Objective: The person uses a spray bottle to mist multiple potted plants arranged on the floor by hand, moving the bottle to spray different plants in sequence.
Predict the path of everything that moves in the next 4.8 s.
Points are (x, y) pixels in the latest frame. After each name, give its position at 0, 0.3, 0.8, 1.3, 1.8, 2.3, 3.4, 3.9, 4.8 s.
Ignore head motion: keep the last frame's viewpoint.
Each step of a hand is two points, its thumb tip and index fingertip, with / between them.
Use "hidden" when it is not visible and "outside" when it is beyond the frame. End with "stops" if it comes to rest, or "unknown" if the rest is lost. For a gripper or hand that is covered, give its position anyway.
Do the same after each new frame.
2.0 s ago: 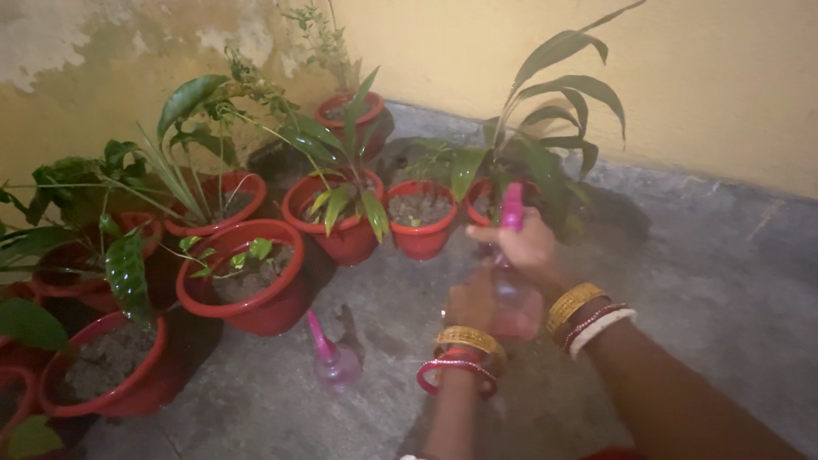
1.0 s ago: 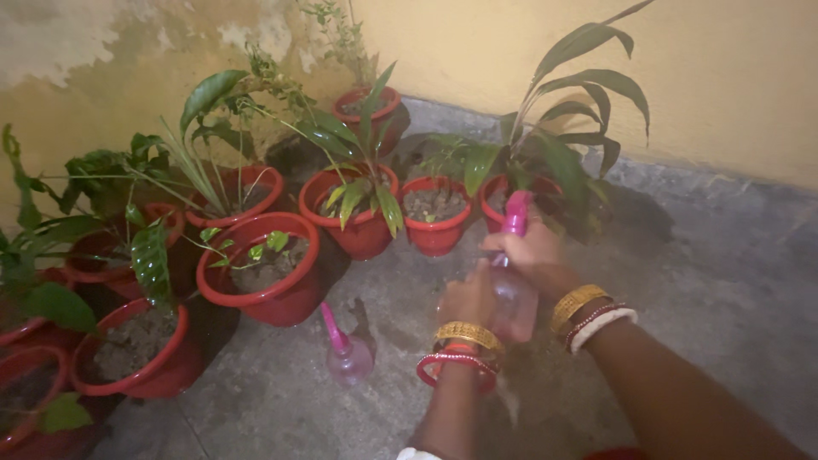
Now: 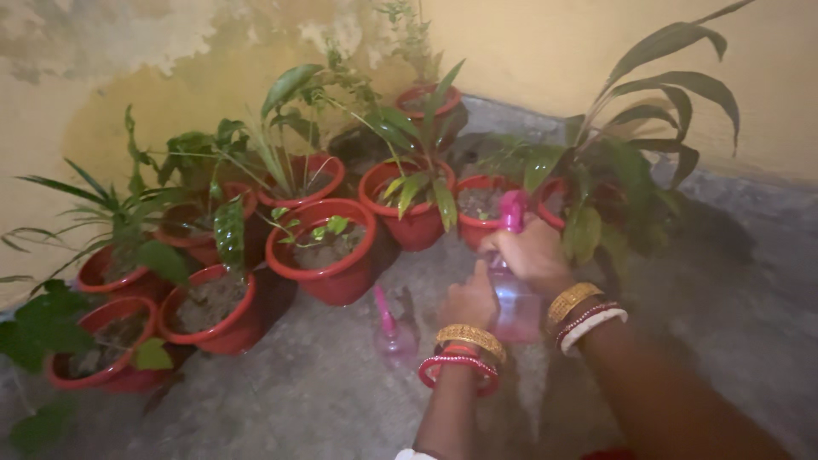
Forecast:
pink translucent spray bottle: (514, 279) (486, 286) (442, 301) (434, 313) (405, 315) (369, 337) (342, 349) (335, 345) (305, 373)
left hand: (485, 283)/(484, 264) (458, 285)/(459, 279) (412, 293)/(413, 290) (404, 312)/(406, 300) (372, 312)/(373, 312) (333, 329)/(343, 320) (315, 356)/(320, 341) (302, 342)/(311, 344) (239, 323)/(233, 317)
right hand: (486, 246)/(502, 239) (457, 253)/(469, 252) (410, 269)/(424, 259) (399, 278)/(422, 262) (370, 284)/(392, 286) (331, 304)/(352, 297) (290, 324)/(313, 311) (285, 324)/(299, 319) (252, 328)/(246, 312)

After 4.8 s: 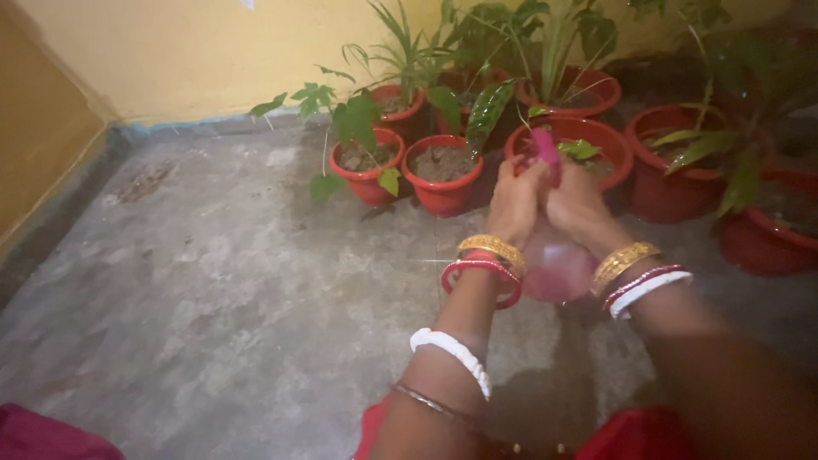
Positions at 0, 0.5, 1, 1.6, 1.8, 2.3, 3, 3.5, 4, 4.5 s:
pink translucent spray bottle: (555, 236) (548, 253) (533, 236) (509, 247) (511, 247) (505, 250) (499, 250) (524, 251) (550, 260) (550, 263)
left hand: (547, 163)/(522, 161) (538, 171)/(514, 185) (540, 169)/(487, 168) (503, 176)/(478, 178) (511, 175)/(475, 171) (495, 166)/(467, 172) (481, 175)/(461, 179) (510, 173)/(491, 176) (557, 165)/(530, 192) (555, 173)/(523, 196)
right hand: (534, 177)/(531, 163) (501, 212)/(515, 185) (498, 214)/(505, 210) (482, 207)/(490, 200) (486, 209)/(487, 199) (478, 211)/(482, 211) (476, 217)/(488, 217) (497, 213)/(504, 209) (513, 218)/(524, 220) (517, 217)/(531, 217)

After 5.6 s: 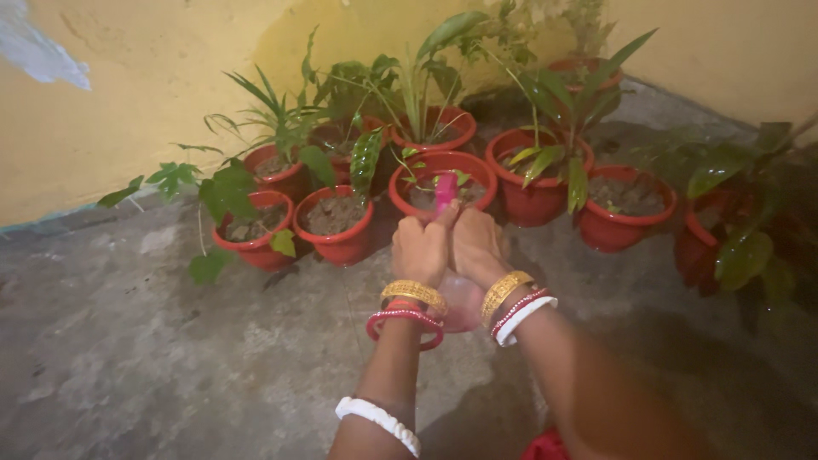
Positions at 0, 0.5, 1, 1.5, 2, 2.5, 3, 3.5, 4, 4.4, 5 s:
pink translucent spray bottle: (455, 273) (482, 268) (523, 264) (568, 258) (610, 258) (661, 255) (699, 257) (650, 252) (589, 255) (544, 257) (507, 260)
left hand: (455, 203)/(441, 230) (485, 197)/(464, 215) (536, 192)/(517, 205) (592, 188)/(567, 202) (619, 188)/(584, 198) (641, 230)/(637, 214) (671, 238)/(674, 224) (630, 225)/(621, 228) (562, 232)/(550, 243) (518, 244)/(513, 235) (485, 233)/(469, 261)
right hand: (445, 215)/(458, 223) (473, 208)/(486, 214) (526, 203)/(533, 213) (574, 196)/(582, 200) (608, 201)/(640, 209) (677, 204)/(690, 213) (712, 211)/(738, 218) (656, 209)/(667, 216) (587, 214)/(590, 221) (534, 221)/(542, 233) (495, 223)/(507, 232)

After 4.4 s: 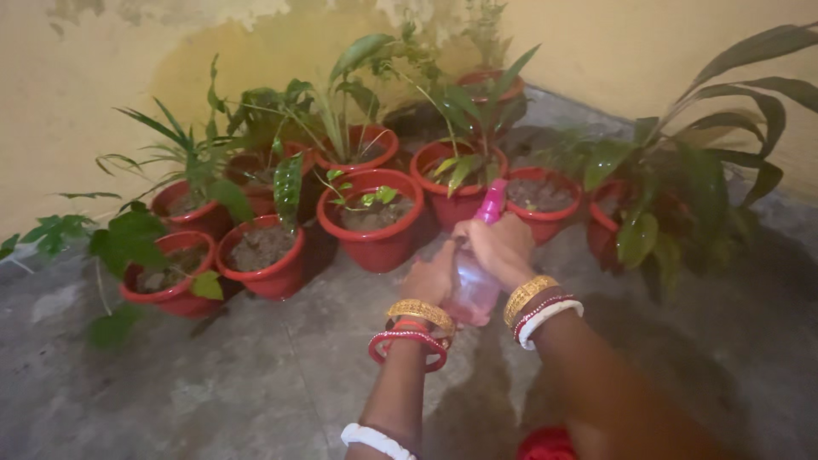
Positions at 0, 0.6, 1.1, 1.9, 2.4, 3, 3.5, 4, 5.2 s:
pink translucent spray bottle: (476, 263) (443, 272) (424, 277) (409, 284) (400, 286) (395, 287) (387, 289) (374, 295) (341, 306)
left hand: (452, 254)/(447, 247) (418, 249)/(409, 278) (399, 259)/(400, 264) (385, 279)/(386, 277) (377, 283)/(375, 268) (364, 277)/(365, 295) (353, 278)/(353, 308) (342, 289)/(348, 304) (304, 296)/(309, 320)
right hand: (459, 231)/(469, 241) (425, 238)/(438, 244) (403, 247)/(413, 252) (375, 251)/(391, 251) (364, 256)/(372, 251) (360, 256)/(374, 261) (350, 261)/(361, 266) (336, 269)/(351, 270) (304, 279)/(320, 276)

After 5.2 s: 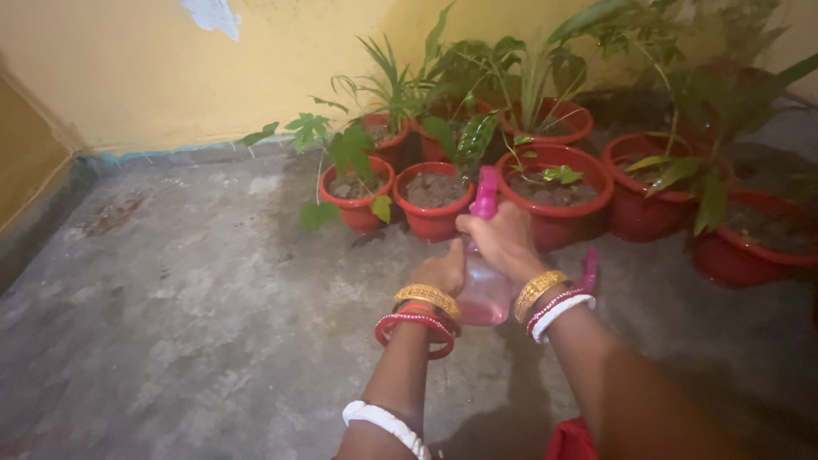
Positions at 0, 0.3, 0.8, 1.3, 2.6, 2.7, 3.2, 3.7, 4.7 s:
pink translucent spray bottle: (484, 261) (476, 264) (466, 264) (459, 259) (438, 263) (438, 263) (434, 262) (442, 260) (482, 251)
left hand: (455, 238)/(448, 262) (450, 242)/(441, 266) (439, 243)/(429, 270) (430, 240)/(423, 268) (410, 247)/(404, 270) (409, 247)/(405, 268) (405, 247)/(401, 273) (413, 242)/(400, 267) (454, 227)/(451, 237)
right hand: (462, 222)/(474, 225) (449, 226)/(462, 213) (440, 228)/(453, 218) (435, 224)/(449, 222) (407, 230)/(419, 230) (407, 231)/(419, 233) (406, 228)/(422, 234) (415, 223)/(436, 227) (449, 206)/(471, 198)

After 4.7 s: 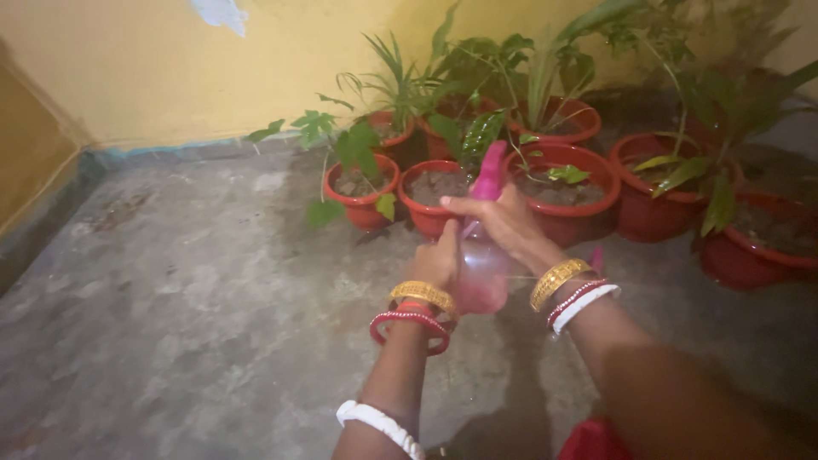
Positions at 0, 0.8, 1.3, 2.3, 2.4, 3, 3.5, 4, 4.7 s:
pink translucent spray bottle: (482, 248) (519, 258) (525, 261) (578, 255) (585, 264) (644, 266) (681, 270) (759, 287) outside
left hand: (454, 224)/(451, 233) (492, 237)/(480, 245) (496, 234)/(488, 243) (540, 270)/(565, 224) (558, 259)/(569, 231) (623, 238)/(613, 245) (643, 249)/(635, 249) (720, 256)/(709, 259) (790, 269)/(789, 262)
right hand: (449, 203)/(471, 194) (498, 215)/(525, 195) (506, 216)/(524, 216) (579, 203)/(598, 204) (583, 210)/(606, 204) (647, 212)/(665, 221) (690, 213)/(720, 215) (782, 226)/outside outside

